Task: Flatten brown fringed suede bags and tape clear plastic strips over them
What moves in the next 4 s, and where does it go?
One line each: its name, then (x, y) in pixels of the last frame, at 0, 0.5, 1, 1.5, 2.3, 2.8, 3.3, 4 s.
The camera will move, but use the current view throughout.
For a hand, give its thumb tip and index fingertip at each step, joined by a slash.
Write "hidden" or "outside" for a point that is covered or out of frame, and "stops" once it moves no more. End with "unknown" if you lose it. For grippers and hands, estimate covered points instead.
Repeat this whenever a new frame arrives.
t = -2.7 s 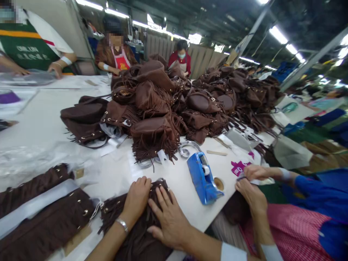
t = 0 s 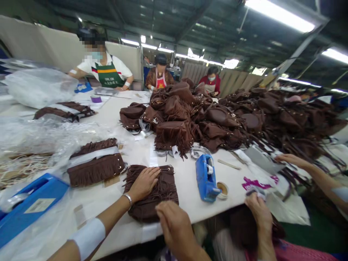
brown fringed suede bag: (152, 192) (148, 191) (149, 190) (149, 190) (149, 191) (150, 187) (149, 185) (149, 183)
left hand: (157, 179)/(162, 171) (148, 183)/(147, 169) (147, 189)/(149, 174) (111, 193)/(116, 189) (136, 204)/(147, 190) (136, 200)/(149, 193) (132, 198)/(142, 191) (145, 180)/(146, 165)

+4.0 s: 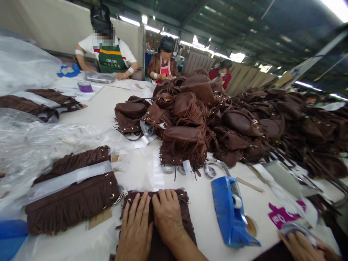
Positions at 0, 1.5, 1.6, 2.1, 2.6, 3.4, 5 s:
brown fringed suede bag: (155, 228) (155, 219) (156, 218) (157, 218) (155, 226) (159, 237) (156, 243)
left hand: (149, 220)/(151, 199) (154, 209)/(158, 203) (153, 209)/(159, 202) (152, 210)/(158, 205) (132, 224)/(122, 207) (138, 230)/(128, 217) outside
right hand: (153, 203)/(152, 199) (171, 197)/(166, 191) (169, 196)/(165, 192) (169, 195)/(165, 192) (176, 211)/(187, 192) (180, 211)/(186, 196) outside/(156, 256)

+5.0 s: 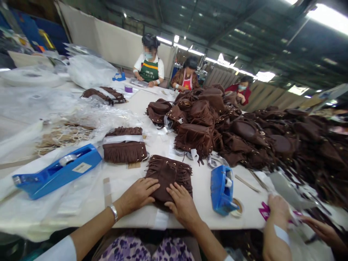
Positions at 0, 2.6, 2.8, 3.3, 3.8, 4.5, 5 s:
white folded padding sheet: hidden outside outside (172, 218) (172, 203) (170, 202) (170, 201)
left hand: (154, 198)/(161, 186) outside outside/(55, 253) (171, 213)/(185, 210) (176, 199)/(178, 195) (165, 209)/(174, 202) (164, 205)/(173, 198)
right hand: (168, 202)/(167, 188) (170, 207)/(165, 194) (172, 202)/(168, 192) (178, 191)/(175, 187) (179, 190)/(177, 187) (179, 194)/(175, 190) (179, 195)/(174, 190)

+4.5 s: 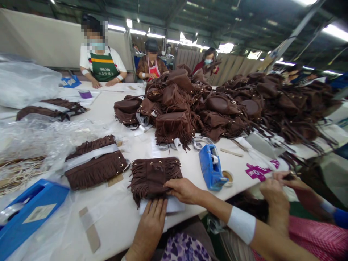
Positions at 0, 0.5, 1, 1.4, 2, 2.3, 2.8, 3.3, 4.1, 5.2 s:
brown fringed suede bag: (156, 179) (156, 179) (156, 179) (156, 178) (156, 179) (157, 181) (157, 185) (157, 185) (158, 184) (163, 176)
white folded padding sheet: (162, 205) (162, 204) (163, 210) (162, 209) (162, 204) (162, 206) (159, 210) (163, 213) stops
left hand: (159, 215)/(167, 202) (157, 211)/(165, 199) (162, 204)/(167, 201) (165, 212)/(166, 202) (162, 209)/(164, 199) (162, 209)/(163, 208) (154, 211)/(150, 209) (142, 215)/(142, 200) (161, 208)/(163, 198) (173, 191)/(179, 176)
right hand: (170, 193)/(164, 191) (169, 194)/(164, 191) (169, 191)/(164, 188) (170, 190)/(165, 187) (171, 195)/(164, 192) (169, 202)/(164, 196) (168, 210)/(163, 198) (167, 212)/(163, 199) (169, 210)/(164, 202) (188, 195)/(186, 188)

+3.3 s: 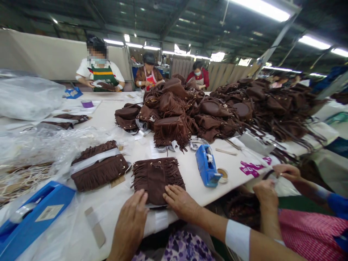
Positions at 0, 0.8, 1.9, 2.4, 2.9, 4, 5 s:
brown fringed suede bag: (157, 182) (158, 183) (163, 174) (162, 178) (155, 180) (145, 182) (147, 185)
left hand: (144, 209)/(144, 194) (161, 204)/(163, 195) (172, 189)/(177, 174) (172, 188)/(176, 173) (171, 187)/(170, 170) (167, 185)/(166, 174) (175, 188)/(169, 174)
right hand: (167, 207)/(163, 195) (169, 206)/(164, 198) (186, 192)/(185, 185) (191, 189)/(185, 183) (177, 167)/(172, 159) (124, 180)/(123, 173) (127, 173)/(126, 168)

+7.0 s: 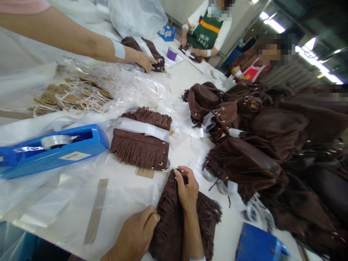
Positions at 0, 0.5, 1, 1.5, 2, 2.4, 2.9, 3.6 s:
brown fringed suede bag: (182, 221) (182, 221) (185, 216) (181, 226) (181, 226) (183, 226) (184, 225) (190, 233)
left hand: (150, 221)/(158, 222) (143, 227)/(152, 226) (146, 227)/(157, 222) (144, 226)/(153, 227) (142, 229)/(154, 226) (144, 229)/(154, 222) (152, 227)/(156, 231) (170, 229)/(160, 232)
right hand: (178, 172)/(179, 168) (185, 171)/(187, 170) (172, 176)/(178, 161) (172, 173)/(175, 171) (177, 166)/(179, 169) (180, 165)/(182, 169) (183, 163)/(182, 169) (188, 165)/(183, 169)

